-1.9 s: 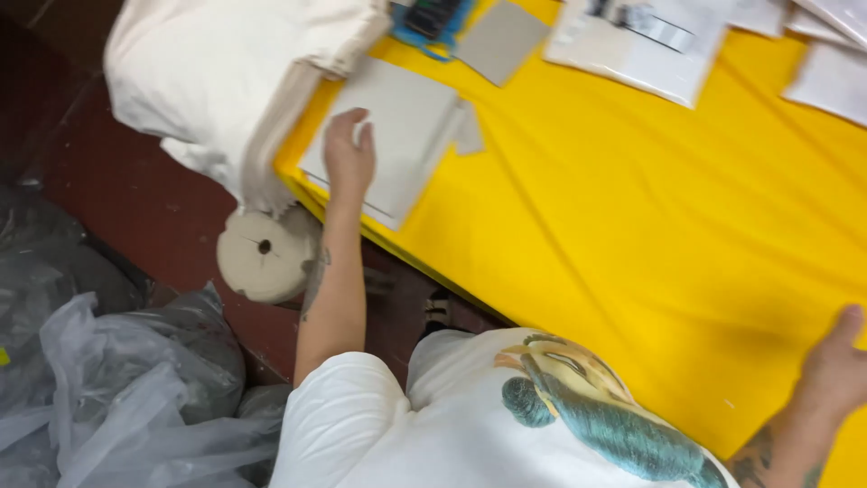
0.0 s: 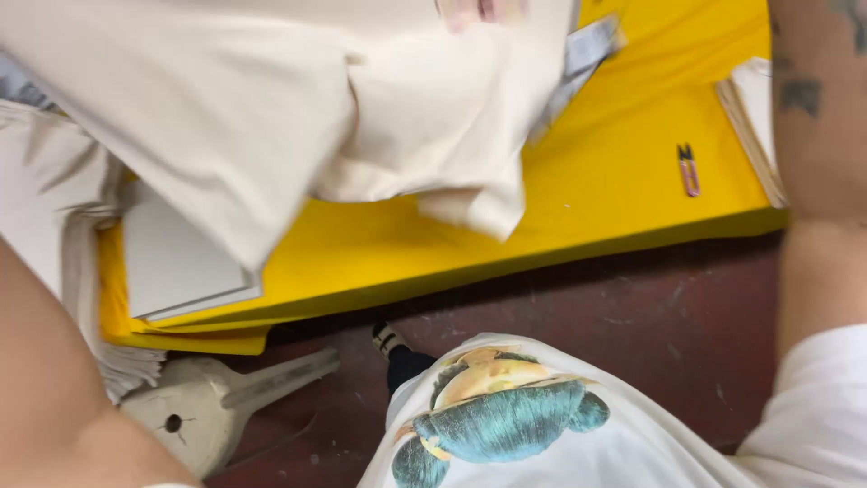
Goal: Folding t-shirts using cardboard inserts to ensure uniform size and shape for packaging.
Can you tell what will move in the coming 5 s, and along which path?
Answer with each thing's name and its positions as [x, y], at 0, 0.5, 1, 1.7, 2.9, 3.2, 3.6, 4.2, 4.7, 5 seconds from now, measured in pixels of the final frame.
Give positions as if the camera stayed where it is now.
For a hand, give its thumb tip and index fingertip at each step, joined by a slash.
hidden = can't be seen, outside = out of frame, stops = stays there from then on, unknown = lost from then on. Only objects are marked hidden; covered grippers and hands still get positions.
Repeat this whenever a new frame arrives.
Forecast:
cream t-shirt: hidden [483, 78] [446, 186] [466, 186] [454, 182] stops
grey cardboard insert: [183, 258] [183, 258] [183, 258] [183, 258] [183, 258] [192, 242] [177, 230] [422, 183] [435, 191] [440, 191]

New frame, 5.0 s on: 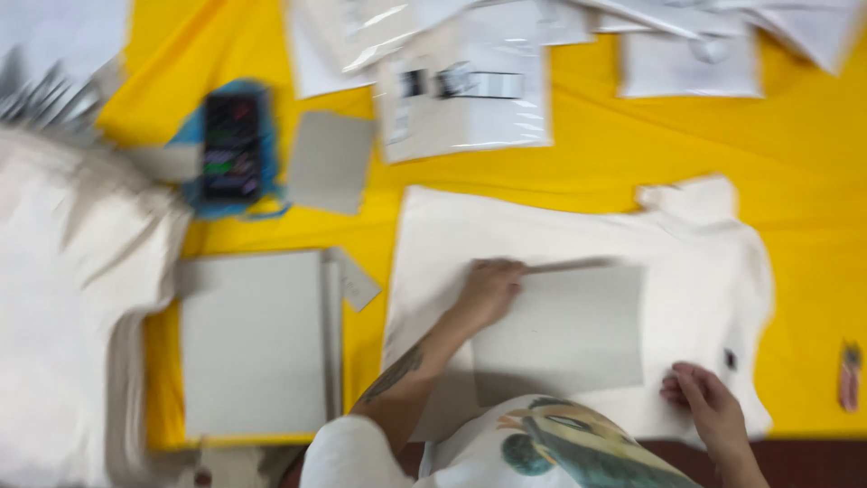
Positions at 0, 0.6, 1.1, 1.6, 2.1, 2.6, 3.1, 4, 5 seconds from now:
cream t-shirt: [569, 251] [603, 312] [678, 294] [687, 289] [715, 290] [702, 279] [733, 281] [779, 284] [782, 279]
grey cardboard insert: [558, 329] [632, 326] [651, 336] [627, 336] [649, 335] [644, 334] [638, 333] [624, 318] [624, 318]
left hand: [517, 284]/[529, 268] [630, 277]/[635, 255] [728, 313]/[722, 274] [703, 305]/[707, 288] [733, 306]/[743, 288] [732, 300]/[743, 285] [733, 300]/[744, 284] [771, 291]/[791, 287] [774, 286]/[799, 277]
right hand: [687, 376]/[681, 371] [746, 411]/[777, 409] [769, 419]/[778, 404] [744, 418]/[778, 411] [747, 432]/[767, 431] [732, 443]/[748, 452] [706, 352]/[733, 330] [670, 354]/[695, 323] [669, 354]/[696, 318]

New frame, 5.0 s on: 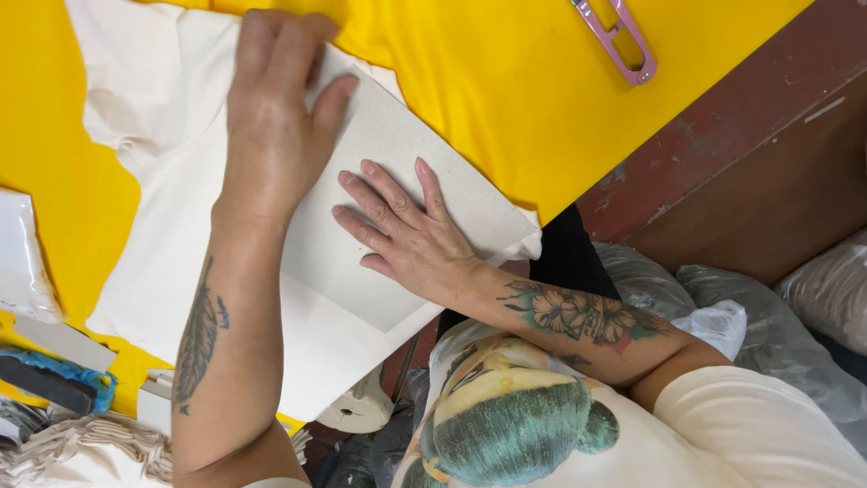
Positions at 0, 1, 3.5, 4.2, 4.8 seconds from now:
cream t-shirt: [203, 210] [296, 322] [315, 204] [250, 270] [253, 272]
left hand: [334, 76]/[324, 34] [397, 294]/[396, 284] [90, 345]/[76, 341] [277, 235]/[276, 222] [346, 246]/[311, 226]
right hand: [367, 260]/[336, 210] [350, 250]/[357, 208] outside [238, 144]/[225, 115] [449, 189]/[450, 166]

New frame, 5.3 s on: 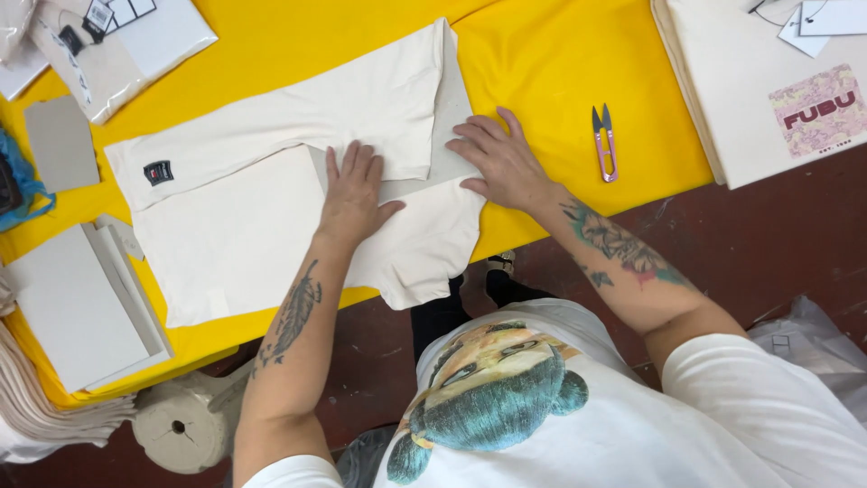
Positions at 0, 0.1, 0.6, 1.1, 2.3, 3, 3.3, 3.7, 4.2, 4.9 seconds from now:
cream t-shirt: [298, 176] [299, 176] [300, 181] [302, 177] [352, 177] [347, 180] [346, 178] [352, 182] [320, 192] [336, 165]
left hand: [401, 205]/[382, 158] [415, 202]/[406, 147] [415, 183]/[433, 163] [413, 177]/[428, 160] [121, 196]/[102, 168] [111, 157]/[102, 156] [143, 199]/[154, 194] [346, 300]/[348, 280] [389, 265]/[396, 244] [269, 206]/[255, 179]
right hand: [464, 181]/[449, 146] [460, 179]/[446, 140] [486, 178]/[490, 121] [419, 152]/[407, 119] [393, 145]/[388, 94] [411, 139]/[402, 88] [417, 138]/[408, 87] [405, 142]/[399, 93] [395, 145]/[397, 139] [419, 123]/[411, 114]

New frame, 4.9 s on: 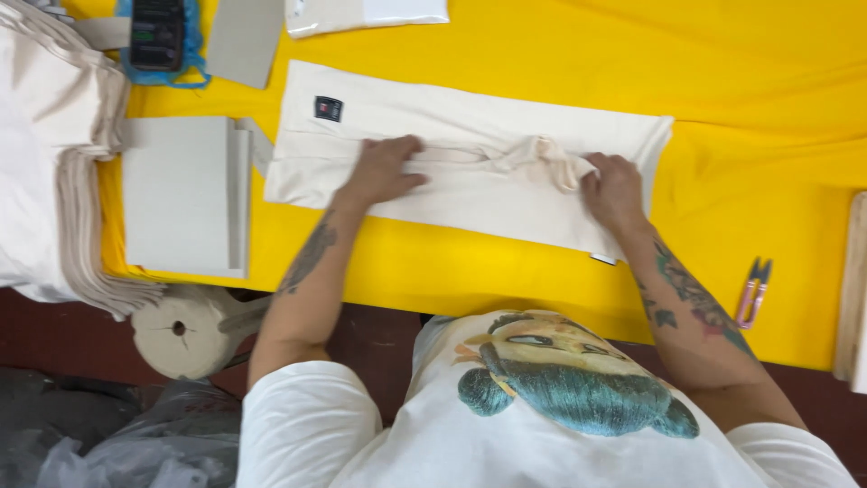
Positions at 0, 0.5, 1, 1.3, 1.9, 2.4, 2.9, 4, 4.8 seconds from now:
cream t-shirt: [467, 163] [475, 154] [473, 158] [468, 152] [456, 149] [460, 145] [461, 150] [467, 148] [466, 142]
left hand: [422, 180]/[421, 149] [302, 102]/[288, 75] [277, 145]/[270, 136] [322, 116]/[326, 100] [528, 152]/[526, 138] [549, 137]/[554, 134] [578, 160]/[578, 142] [601, 146]/[602, 141] [609, 134]/[609, 133]
right hand: [588, 172]/[583, 160] [608, 169]/[604, 154] [616, 165]/[610, 149] [610, 166]/[612, 150] [603, 154]/[608, 150] [601, 149]/[605, 162] [598, 147]/[605, 160] [621, 237]/[626, 233] [616, 155]/[634, 135]

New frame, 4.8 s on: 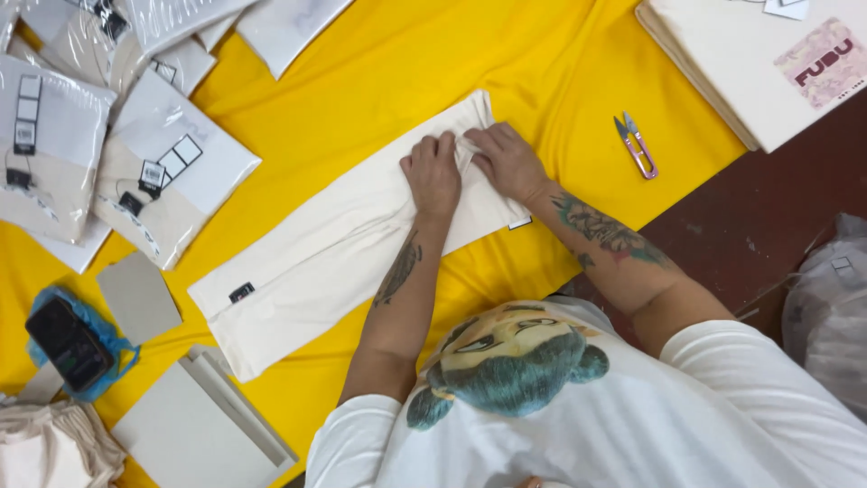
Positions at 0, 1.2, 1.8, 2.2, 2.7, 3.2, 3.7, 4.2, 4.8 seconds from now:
cream t-shirt: [363, 233] [375, 233] [374, 237] [430, 181] [466, 171] [467, 166] [466, 166] [471, 177] [475, 172]
left hand: [450, 145]/[449, 143] [248, 378]/[246, 378] [232, 328]/[228, 330] [403, 173]/[411, 151] [563, 156]/[534, 105] [436, 207]/[432, 183] [471, 226]/[450, 181] [470, 233]/[454, 188] [387, 223]/[357, 218]
right hand: [468, 155]/[464, 133] [432, 240]/[411, 211] [428, 231]/[425, 196] [438, 246]/[426, 212] [448, 239]/[441, 218] [464, 214]/[467, 207] [538, 136]/[565, 127] [475, 189]/[471, 155] [460, 189]/[470, 137]

